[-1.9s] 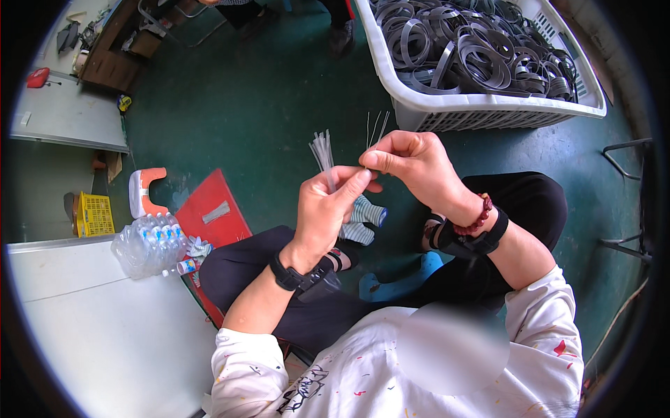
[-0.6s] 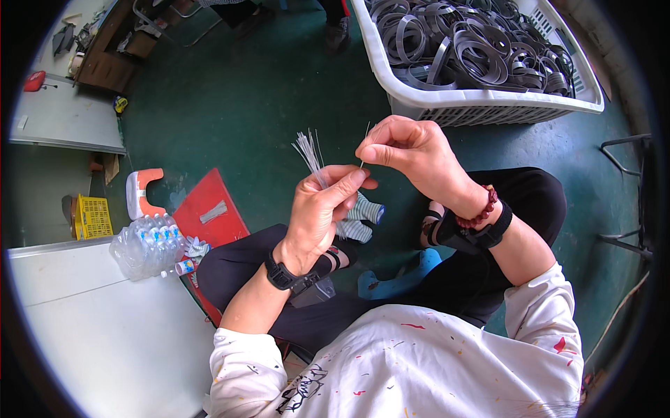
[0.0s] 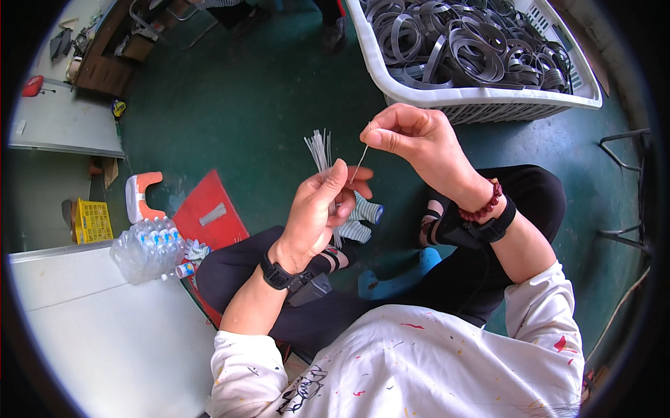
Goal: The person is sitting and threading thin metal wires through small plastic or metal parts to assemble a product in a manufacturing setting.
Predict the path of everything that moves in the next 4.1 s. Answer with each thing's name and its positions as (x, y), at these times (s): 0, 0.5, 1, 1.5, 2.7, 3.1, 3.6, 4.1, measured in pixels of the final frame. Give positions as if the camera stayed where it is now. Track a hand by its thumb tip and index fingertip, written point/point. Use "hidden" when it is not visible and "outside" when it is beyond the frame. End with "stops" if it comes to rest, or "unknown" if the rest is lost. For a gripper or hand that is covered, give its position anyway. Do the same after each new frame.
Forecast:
bundle of thin metal wires: (325, 170) (312, 172) (305, 166) (304, 170) (349, 184) (342, 174) (200, 147) (189, 242)
small strip of a few thin wires: (361, 159) (361, 154) (358, 144) (357, 153) (362, 178) (368, 167) (240, 116) hidden
left hand: (352, 172)/(363, 177) (347, 173)/(355, 175) (343, 166)/(346, 165) (342, 169)/(342, 167) (365, 183)/(380, 194) (365, 178)/(372, 183) (237, 142)/(246, 144) (190, 224)/(195, 226)
right hand: (369, 134)/(371, 134) (372, 133)/(369, 131) (373, 127)/(366, 126) (378, 138)/(370, 136) (370, 173)/(367, 177) (378, 149)/(373, 149) (372, 130)/(366, 132) (372, 140)/(365, 141)

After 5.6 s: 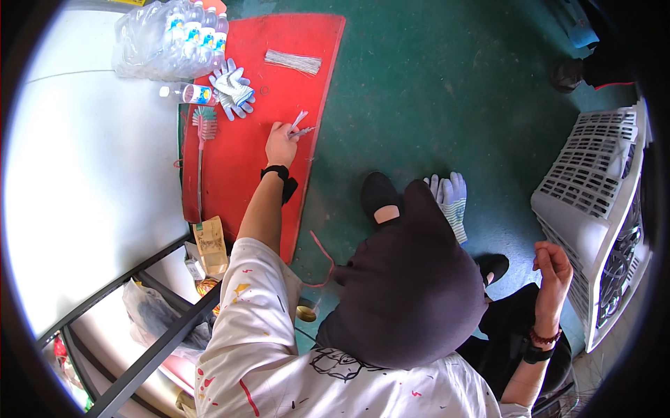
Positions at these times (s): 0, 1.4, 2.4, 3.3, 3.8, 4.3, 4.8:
left hand: (297, 139)/(294, 131) (315, 130)/(305, 129) (316, 137)/(307, 136) (291, 146)/(290, 140) (292, 136)/(293, 131) stops

